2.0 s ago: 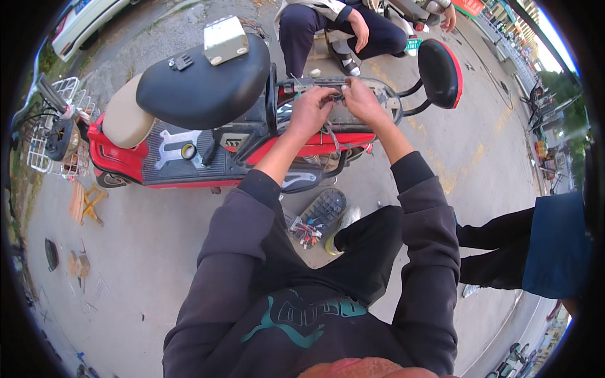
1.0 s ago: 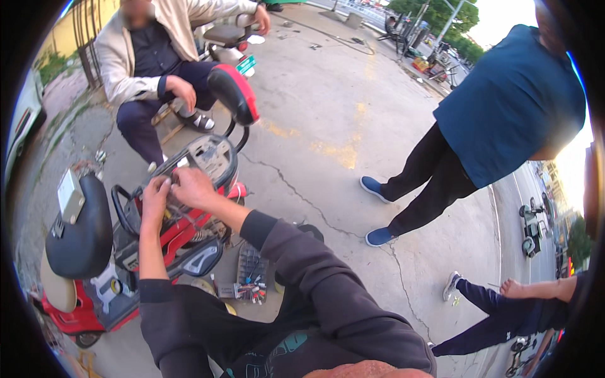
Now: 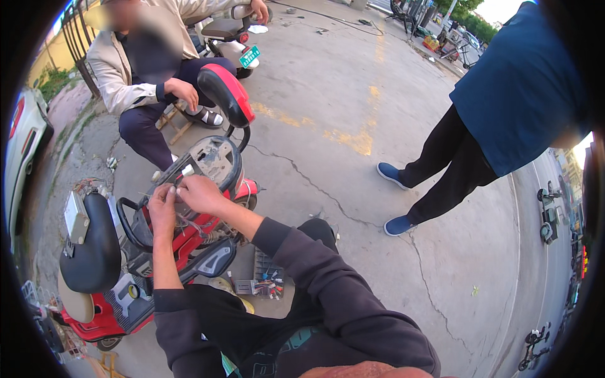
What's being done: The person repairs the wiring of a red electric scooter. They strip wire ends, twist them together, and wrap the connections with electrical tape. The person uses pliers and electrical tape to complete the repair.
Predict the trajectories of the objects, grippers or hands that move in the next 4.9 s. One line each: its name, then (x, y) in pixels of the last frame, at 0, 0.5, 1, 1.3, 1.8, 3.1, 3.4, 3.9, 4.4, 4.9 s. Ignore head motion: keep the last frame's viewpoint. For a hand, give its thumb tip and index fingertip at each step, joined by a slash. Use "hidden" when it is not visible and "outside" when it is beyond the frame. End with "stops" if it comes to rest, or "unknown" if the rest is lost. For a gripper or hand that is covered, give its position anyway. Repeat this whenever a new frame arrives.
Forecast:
bundle of scooter wires: (180, 206) (183, 203) (183, 197) (186, 205) (179, 208) (181, 194) (192, 182) (183, 196) (184, 194) (179, 198)
left hand: (172, 187)/(173, 184) (179, 191)/(179, 189) (181, 193)/(180, 188) (184, 192)/(182, 190) (176, 194)/(176, 190) (175, 187)/(172, 180) (179, 182)/(179, 177) (180, 181)/(182, 176) (177, 187)/(181, 184) (174, 181)/(178, 182)
right hand: (179, 190)/(184, 192) (178, 181)/(181, 188) (181, 180)/(188, 188) (186, 195)/(183, 187) (184, 192)/(184, 186) (182, 176)/(184, 177) (182, 176)/(184, 179) (181, 178)/(186, 181) (179, 184)/(184, 184) (180, 187)/(185, 187)

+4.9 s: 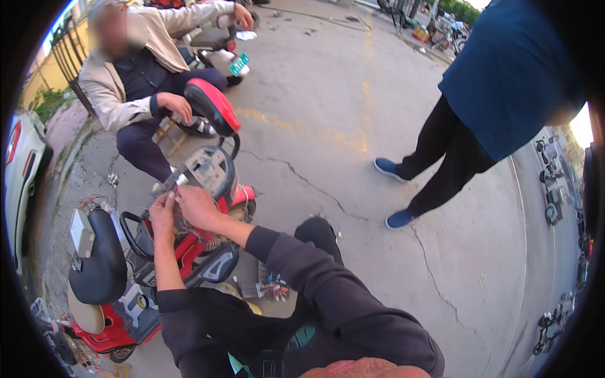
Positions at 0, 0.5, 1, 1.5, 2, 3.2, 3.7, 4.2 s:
bundle of scooter wires: (178, 210) (180, 208) (195, 205) (199, 198) (194, 199) (190, 205) stops
left hand: (171, 194)/(176, 194) (176, 196)/(179, 192) (187, 195)/(187, 190) (188, 193)/(180, 187) (182, 193)/(181, 189) (182, 199)/(176, 187) (179, 194)/(172, 184) (174, 195)/(167, 185)
right hand: (177, 199)/(182, 199) (179, 200)/(182, 198) (182, 191)/(188, 190) (187, 188)/(191, 188) (190, 196)/(192, 191) (189, 193)/(190, 187) (178, 196)/(185, 184) (173, 190)/(181, 183)

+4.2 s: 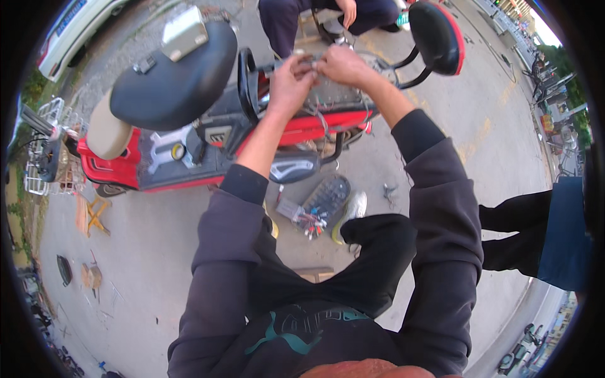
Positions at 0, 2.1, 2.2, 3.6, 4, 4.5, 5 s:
bundle of scooter wires: (314, 90) (308, 103) (308, 103) (311, 124) (305, 121) (313, 114) (317, 113)
small wooden stool: (314, 274) (315, 263) (315, 262) stops
left hand: (312, 70)/(310, 58) (303, 281)/(313, 279) (303, 279)/(312, 276) (315, 108)/(311, 92) (297, 102)/(291, 88) (299, 104)/(293, 90) (302, 91)/(296, 88)
right hand: (312, 66)/(323, 67) (319, 208)/(319, 204) (316, 206)/(317, 201) (351, 96)/(344, 84) (345, 96)/(340, 83) (339, 107)/(337, 99) (343, 92)/(342, 91)

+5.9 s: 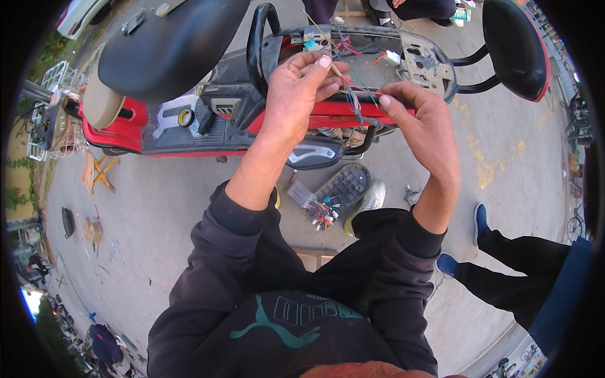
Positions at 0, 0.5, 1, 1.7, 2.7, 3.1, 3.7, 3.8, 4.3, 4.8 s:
bundle of scooter wires: (349, 91) (353, 95) (362, 95) (364, 96) (363, 99) (355, 102) (360, 104) (361, 109) (370, 102) (383, 95)
left hand: (328, 58)/(330, 55) (336, 57)/(332, 60) (342, 75)/(342, 62) (349, 99)/(346, 93) (352, 94)/(357, 84) (352, 99)/(351, 89) (350, 106)/(344, 99) (350, 110)/(342, 104) (351, 101)/(349, 94) (364, 96)/(360, 89)
right hand: (386, 98)/(384, 92) (393, 87)/(387, 84) (412, 73)/(408, 72) (416, 66)/(411, 66) (375, 94)/(377, 96) (361, 94)/(370, 97) (377, 76)/(375, 84) (383, 80)/(377, 88) (379, 87)/(377, 87) (389, 85)/(394, 84)

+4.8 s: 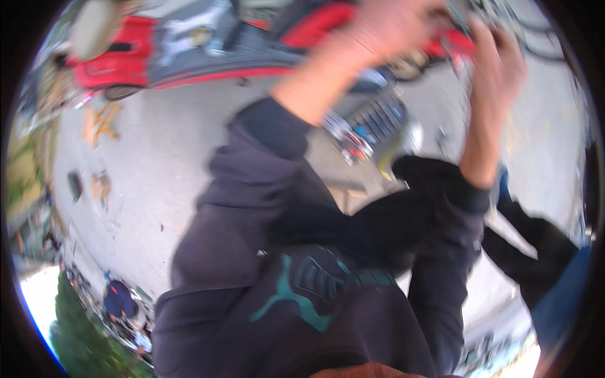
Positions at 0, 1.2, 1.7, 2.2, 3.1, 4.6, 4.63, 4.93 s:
bundle of scooter wires: (452, 33) (437, 30) (427, 24) (437, 29) (435, 37) (426, 25) (432, 30) (437, 44)
large metal scissors: hidden (397, 184) (419, 194) (504, 126) (454, 85) (433, 67) (432, 67) (460, 78)
left hand: (449, 25)/(447, 17) (426, 13)/(428, 7) (417, 16)/(420, 9) (437, 18)/(437, 8) (445, 22)/(441, 12) (408, 10)/(409, 6) (413, 15)/(415, 11) (439, 32)/(439, 25)
right hand: (480, 24)/(479, 26) (379, 184)/(385, 184) (417, 196)/(418, 191) (488, 145)/(491, 113) (442, 93)/(435, 76) (388, 55)/(404, 53) (382, 59)/(396, 55) (436, 86)/(445, 89)

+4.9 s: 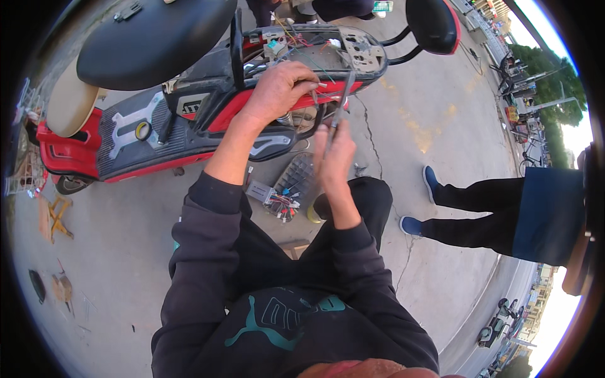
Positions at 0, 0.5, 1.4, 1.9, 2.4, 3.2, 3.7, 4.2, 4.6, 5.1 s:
bundle of scooter wires: (317, 94) (321, 89) (316, 83) (317, 86) (316, 88) (315, 86) (313, 90) (317, 79) (313, 84) (310, 85)
large metal scissors: (340, 112) (353, 68) (353, 113) (336, 99) (333, 99) (332, 100) (333, 97) (395, 103) (342, 107) (330, 99)
left hand: (315, 85)/(315, 79) (312, 84)/(315, 77) (313, 76)/(312, 72) (313, 77)/(312, 73) (311, 79)/(310, 76) (310, 75)/(307, 73) stops
right hand: (324, 126)/(332, 125) (338, 75)/(354, 66) (341, 129)/(355, 118) (332, 117)/(346, 108) (328, 116)/(343, 105) (326, 114)/(341, 109) (326, 112)/(340, 102) (385, 88)/(382, 93) (337, 127)/(348, 110) (324, 113)/(336, 99)

